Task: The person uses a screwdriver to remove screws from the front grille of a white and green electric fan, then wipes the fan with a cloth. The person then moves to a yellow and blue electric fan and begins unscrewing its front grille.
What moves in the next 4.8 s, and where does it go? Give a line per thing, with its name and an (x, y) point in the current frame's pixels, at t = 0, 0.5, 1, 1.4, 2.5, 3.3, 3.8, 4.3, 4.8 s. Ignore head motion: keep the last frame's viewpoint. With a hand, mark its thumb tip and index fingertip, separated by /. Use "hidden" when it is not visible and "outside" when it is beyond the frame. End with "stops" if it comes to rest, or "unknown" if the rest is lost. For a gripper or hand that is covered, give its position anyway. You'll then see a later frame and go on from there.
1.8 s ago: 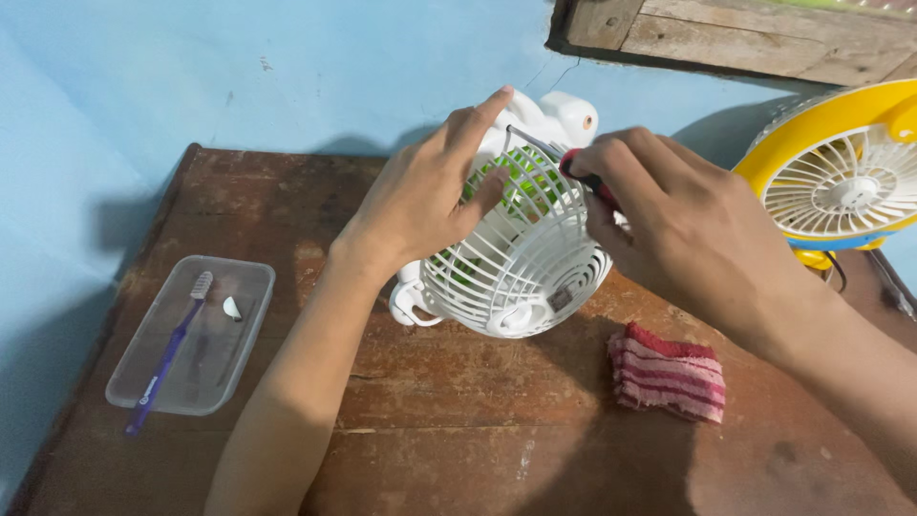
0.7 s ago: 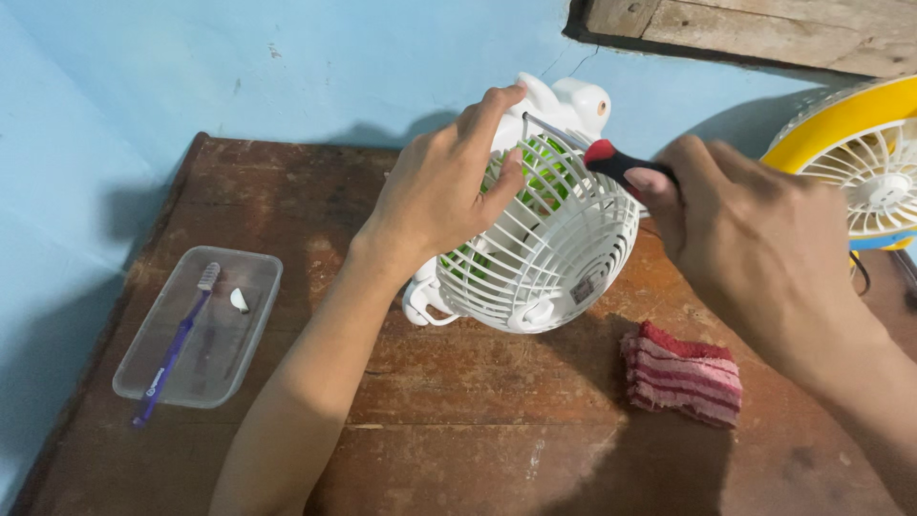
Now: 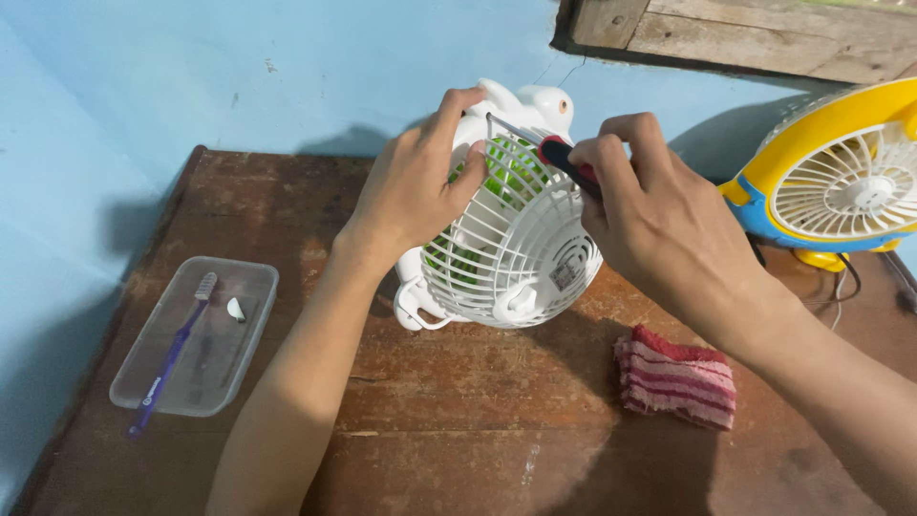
red and black screwdriver: (559, 152) (561, 152) (584, 161) (585, 160) (581, 155) (581, 155) (584, 161) (582, 162) (687, 124)
left hand: (480, 149)/(480, 98) (485, 149)/(483, 95) (496, 160)/(500, 95) (497, 162)/(500, 97) (500, 160)/(495, 103) (498, 160)/(493, 102) (502, 159)/(495, 106) (500, 160)/(498, 105) (470, 130)/(462, 104)
right hand: (583, 205)/(593, 156) (591, 200)/(592, 159) (602, 205)/(613, 122) (581, 196)/(619, 139) (603, 187)/(612, 143) (588, 201)/(612, 146) (572, 190)/(614, 152) (579, 166)/(620, 175) (657, 152)/(702, 143)

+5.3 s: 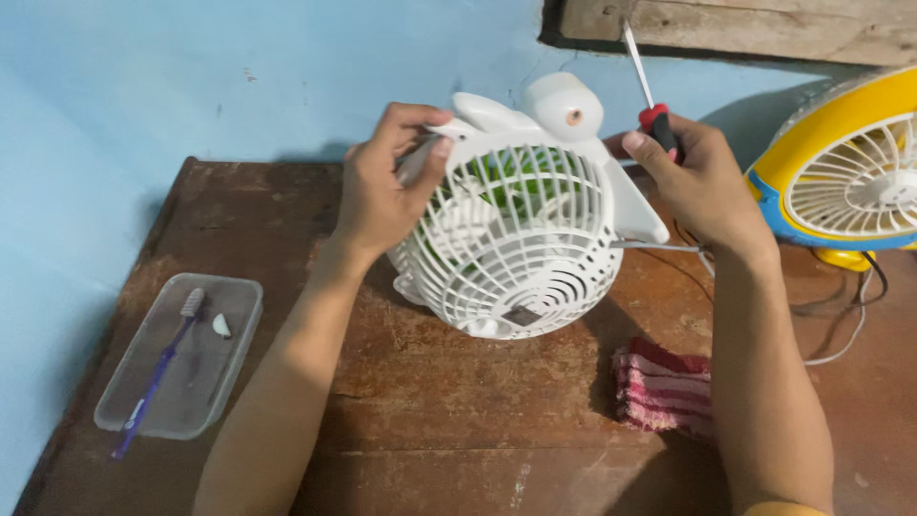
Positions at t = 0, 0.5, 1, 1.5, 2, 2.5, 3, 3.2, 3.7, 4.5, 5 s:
red and black screwdriver: (656, 122) (643, 139) (630, 136) (715, 108) (636, 144) (619, 155) (639, 167) (647, 164) (597, 135) (601, 163) (617, 170)
left hand: (448, 144)/(443, 120) (455, 128)/(416, 121) (522, 141)/(513, 72) (524, 118)/(521, 70) (509, 121)/(498, 72) (545, 137)/(529, 81) (532, 137)/(539, 86) (529, 145)/(537, 91) (503, 130)/(484, 76) (507, 155)/(546, 116) (515, 163)/(541, 132)
right hand: (629, 139)/(616, 144) (607, 167)/(622, 166) (602, 164)/(595, 158) (696, 166)/(710, 117) (662, 184)/(690, 151) (631, 191)/(648, 152) (631, 213)/(681, 148) (644, 189)/(683, 167) (600, 166)/(630, 137) (614, 196)/(631, 156) (627, 198)/(657, 180)

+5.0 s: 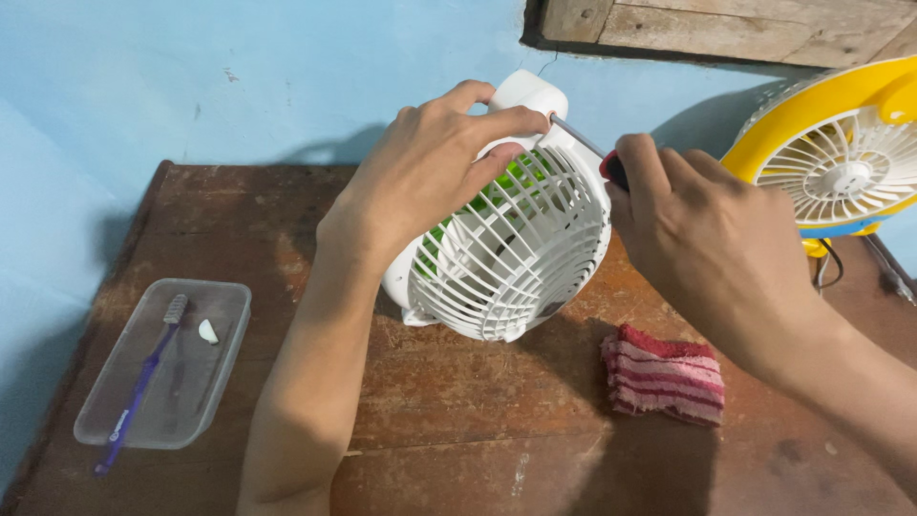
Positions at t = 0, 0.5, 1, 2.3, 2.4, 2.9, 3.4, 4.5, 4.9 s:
red and black screwdriver: (612, 166) (622, 163) (630, 175) (643, 165) (642, 164) (636, 162) (619, 153) stops
left hand: (511, 161)/(535, 131) (519, 148)/(534, 78) (526, 150)/(543, 79) (542, 151)/(546, 95) (538, 152)/(543, 97) (533, 151)/(539, 98) (520, 138)/(527, 85) (525, 147)/(530, 87) (517, 145)/(517, 78)
right hand: (622, 192)/(650, 175) (621, 188)/(662, 182) (614, 208)/(655, 173) (636, 186)/(675, 170) (642, 182)/(675, 178) (616, 178)/(658, 158) (595, 181)/(641, 139) (615, 179)/(661, 167) (614, 175)/(652, 160)

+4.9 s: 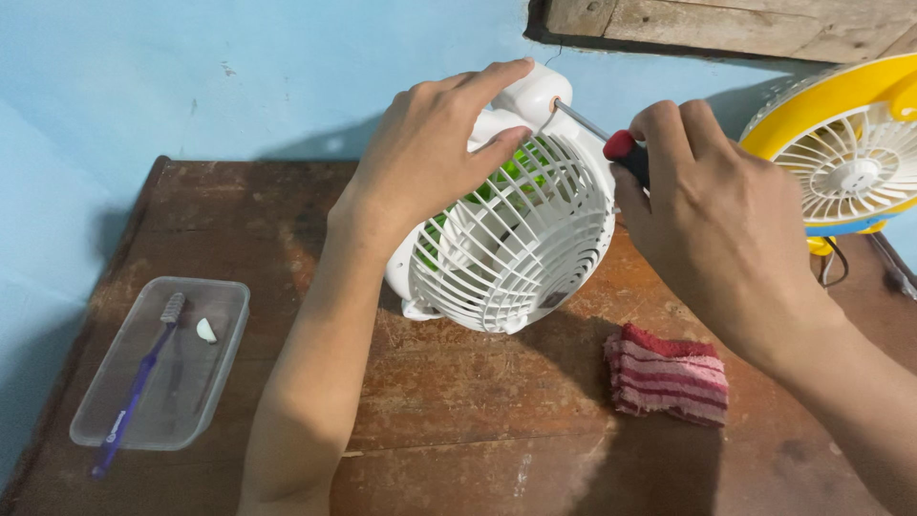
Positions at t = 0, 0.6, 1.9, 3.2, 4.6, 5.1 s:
white and green electric fan: (503, 205) (508, 208) (488, 199) (478, 210) (513, 179) (541, 199)
red and black screwdriver: (622, 148) (633, 161) (668, 162) (590, 215) (613, 234) (666, 243)
left hand: (519, 140)/(520, 73) (532, 146)/(547, 89) (485, 130)/(474, 67) (450, 251)/(492, 124) (435, 200)/(428, 117) (464, 208)/(474, 125)
right hand: (618, 169)/(655, 155) (625, 188)/(663, 155) (636, 179)/(649, 180) (575, 212)/(573, 238) (569, 270)/(600, 235) (666, 255)/(678, 239)

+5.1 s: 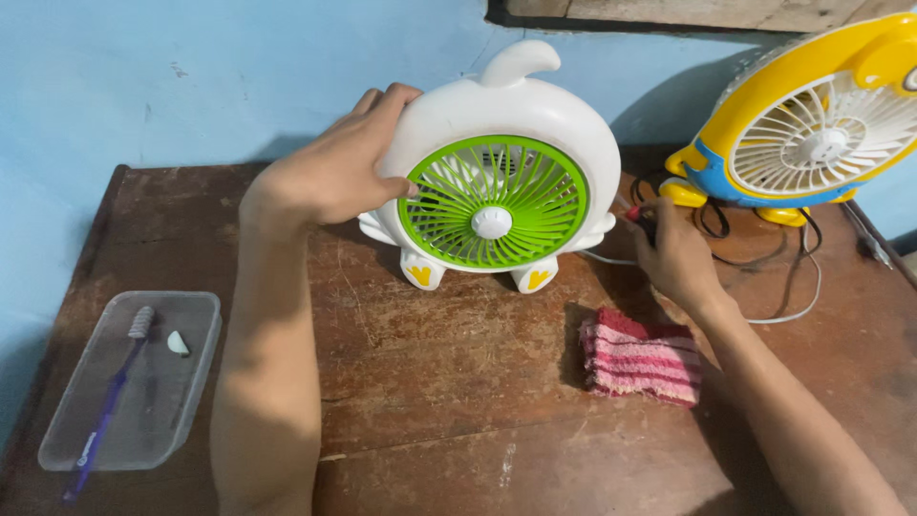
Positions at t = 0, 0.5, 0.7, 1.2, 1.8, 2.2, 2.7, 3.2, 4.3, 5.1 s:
white and green electric fan: (496, 179) (499, 177) (499, 174) (493, 178) (483, 178) (486, 176) (488, 177) (487, 178) (488, 178) (473, 168)
red and black screwdriver: (635, 215) (639, 240) stops
pink and red striped cloth: (640, 357) (640, 357) (628, 355) (663, 221) (547, 129) (587, 104) (569, 160) (579, 163) (575, 202) (480, 113)
left hand: (417, 194)/(419, 106) (427, 206)/(423, 117) (458, 172)/(425, 76) (514, 117)/(465, 76) (470, 90)/(457, 79) (470, 92)/(456, 82) (472, 96)/(456, 82) (474, 103)/(454, 87) (473, 101)/(454, 85) (393, 107)/(403, 78)
right hand: (635, 227)/(647, 209) (625, 294)/(628, 262) (608, 367)/(609, 297) (661, 224)/(663, 188) (524, 157)/(523, 105) (581, 137)/(588, 81) (534, 192)/(564, 158) (553, 179)/(574, 140) (546, 222)/(580, 168) (465, 157)/(427, 111)

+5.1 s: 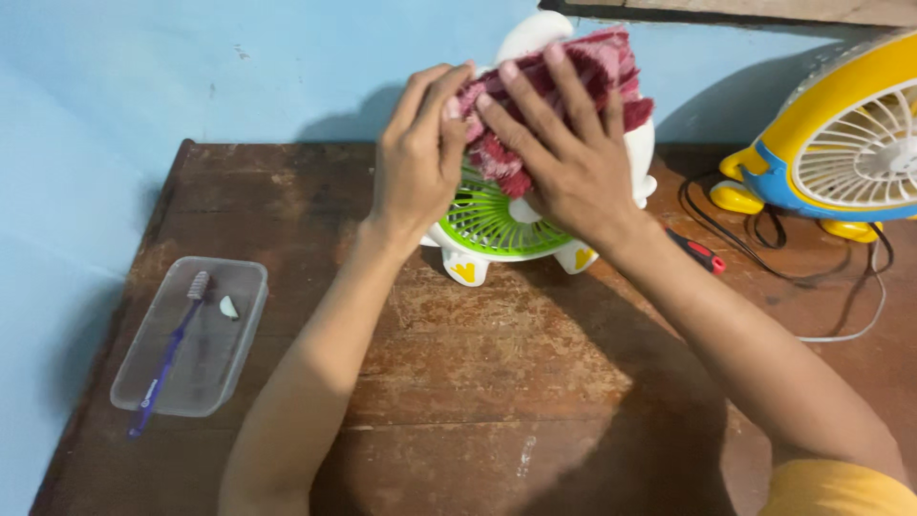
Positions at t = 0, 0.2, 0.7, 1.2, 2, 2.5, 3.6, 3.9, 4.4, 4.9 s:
pink and red striped cloth: (547, 107) (562, 79) (553, 107) (554, 122) (533, 138) (497, 123) (488, 140) (459, 178) (512, 119) (452, 174)
left hand: (455, 97)/(467, 68) (465, 110)/(465, 78) (478, 129)/(481, 70) (482, 142)/(493, 74) (553, 191)/(583, 119) (521, 144)/(472, 81) (531, 178)/(513, 113) (484, 213)/(437, 150) (565, 168)/(564, 98) (471, 203)/(427, 138)
right hand: (519, 152)/(487, 103) (530, 128)/(514, 59) (497, 155)/(505, 67) (673, 58)/(686, 25) (605, 103)/(605, 77) (616, 125)/(607, 84) stops

